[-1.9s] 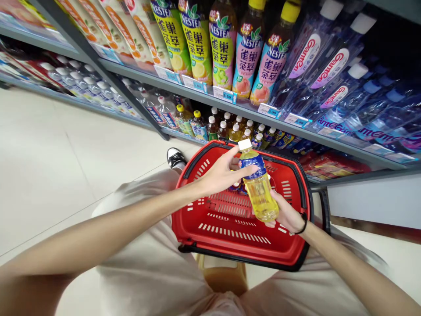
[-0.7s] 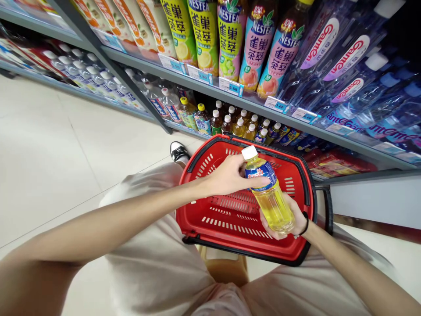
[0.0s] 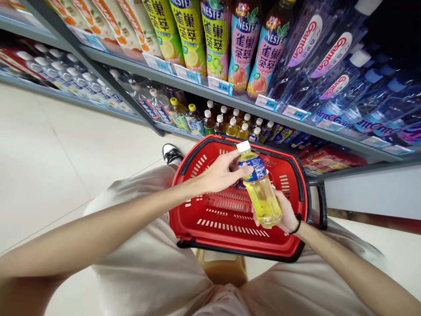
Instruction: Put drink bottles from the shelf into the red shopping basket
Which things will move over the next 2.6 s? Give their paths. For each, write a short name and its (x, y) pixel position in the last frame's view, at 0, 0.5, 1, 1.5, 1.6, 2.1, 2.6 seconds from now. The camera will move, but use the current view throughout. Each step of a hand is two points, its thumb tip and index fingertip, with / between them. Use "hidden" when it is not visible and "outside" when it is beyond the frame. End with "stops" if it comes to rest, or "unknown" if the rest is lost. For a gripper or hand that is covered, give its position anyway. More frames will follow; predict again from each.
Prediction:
yellow drink bottle with blue label and white cap: (259, 185) (256, 175) (255, 166) (258, 164) stops
left hand: (256, 172)/(256, 162) (244, 144)/(251, 145) (240, 137)/(248, 141) (248, 153)/(241, 147) (246, 151)/(238, 146) (250, 156)/(243, 146) (254, 167)/(250, 141)
right hand: (270, 186)/(251, 205) (269, 198)/(256, 193) (261, 195)/(269, 173) (269, 187)/(282, 170) (270, 186)/(282, 165) (279, 186)/(281, 166) (268, 190)/(280, 172)

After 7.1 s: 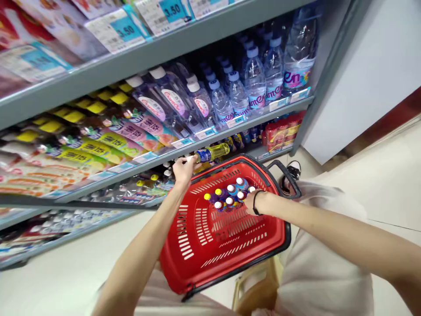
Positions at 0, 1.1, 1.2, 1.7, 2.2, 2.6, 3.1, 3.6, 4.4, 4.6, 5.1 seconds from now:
yellow drink bottle with blue label and white cap: (209, 154) (190, 202) (190, 199) (193, 197) (188, 201) (185, 200) (185, 199) (184, 202) stops
left hand: (197, 156)/(193, 159) (147, 188)/(167, 191) (145, 189)/(166, 187) (144, 194)/(162, 185) (142, 196)/(160, 190) (142, 190)/(159, 194) (144, 198)/(156, 194) (150, 195)/(164, 192) (149, 198)/(161, 189) (152, 197)/(164, 190) (149, 201)/(161, 189)

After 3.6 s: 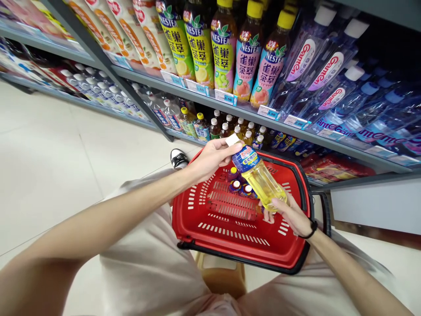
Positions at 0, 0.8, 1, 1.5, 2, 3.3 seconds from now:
right hand: (272, 197)/(263, 194) (267, 196)/(263, 192) (266, 197)/(262, 192) (278, 188)/(256, 202) (270, 200)/(261, 199) (286, 188)/(263, 205)

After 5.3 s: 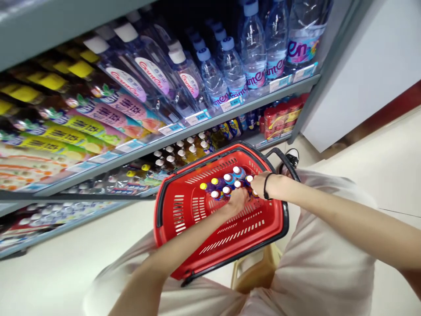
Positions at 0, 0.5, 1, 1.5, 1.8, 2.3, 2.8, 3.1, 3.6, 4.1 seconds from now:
yellow drink bottle with blue label and white cap: hidden hidden (205, 145) (204, 146) (195, 152) (166, 170) (188, 196) (180, 200) (184, 195) (184, 195)

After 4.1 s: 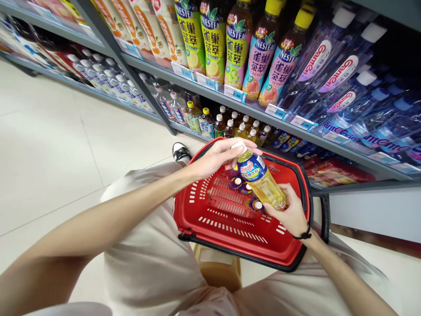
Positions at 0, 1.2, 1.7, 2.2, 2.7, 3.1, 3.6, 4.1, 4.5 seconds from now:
left hand: (247, 147)/(257, 149) (250, 144)/(243, 147) (251, 160)/(253, 150) (253, 165)/(253, 153) (251, 160)/(250, 150) (250, 153)/(249, 147) (249, 153)/(245, 150) (248, 147)/(239, 150) (245, 142)/(237, 148)
right hand: (263, 205)/(273, 191) (275, 196)/(269, 190) (285, 186)/(264, 199) (283, 187)/(259, 197) (274, 194)/(269, 190) (276, 194)/(265, 193) (283, 189)/(263, 204) (285, 189)/(264, 208) (291, 187)/(267, 203)

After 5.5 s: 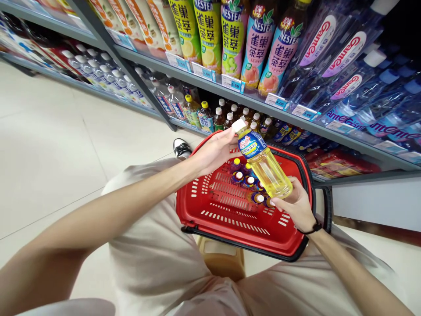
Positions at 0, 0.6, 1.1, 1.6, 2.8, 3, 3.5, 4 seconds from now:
left hand: (240, 130)/(250, 126) (236, 123)/(253, 127) (243, 134)/(251, 129) (242, 135)/(252, 133) (241, 131)/(249, 140) (242, 129)/(253, 136) stops
right hand: (270, 199)/(283, 185) (268, 201)/(287, 183) (270, 202)/(281, 185) (287, 195)/(276, 195) (296, 191)/(279, 201) (283, 197)/(278, 193) (271, 202)/(277, 186) (268, 202)/(280, 183)

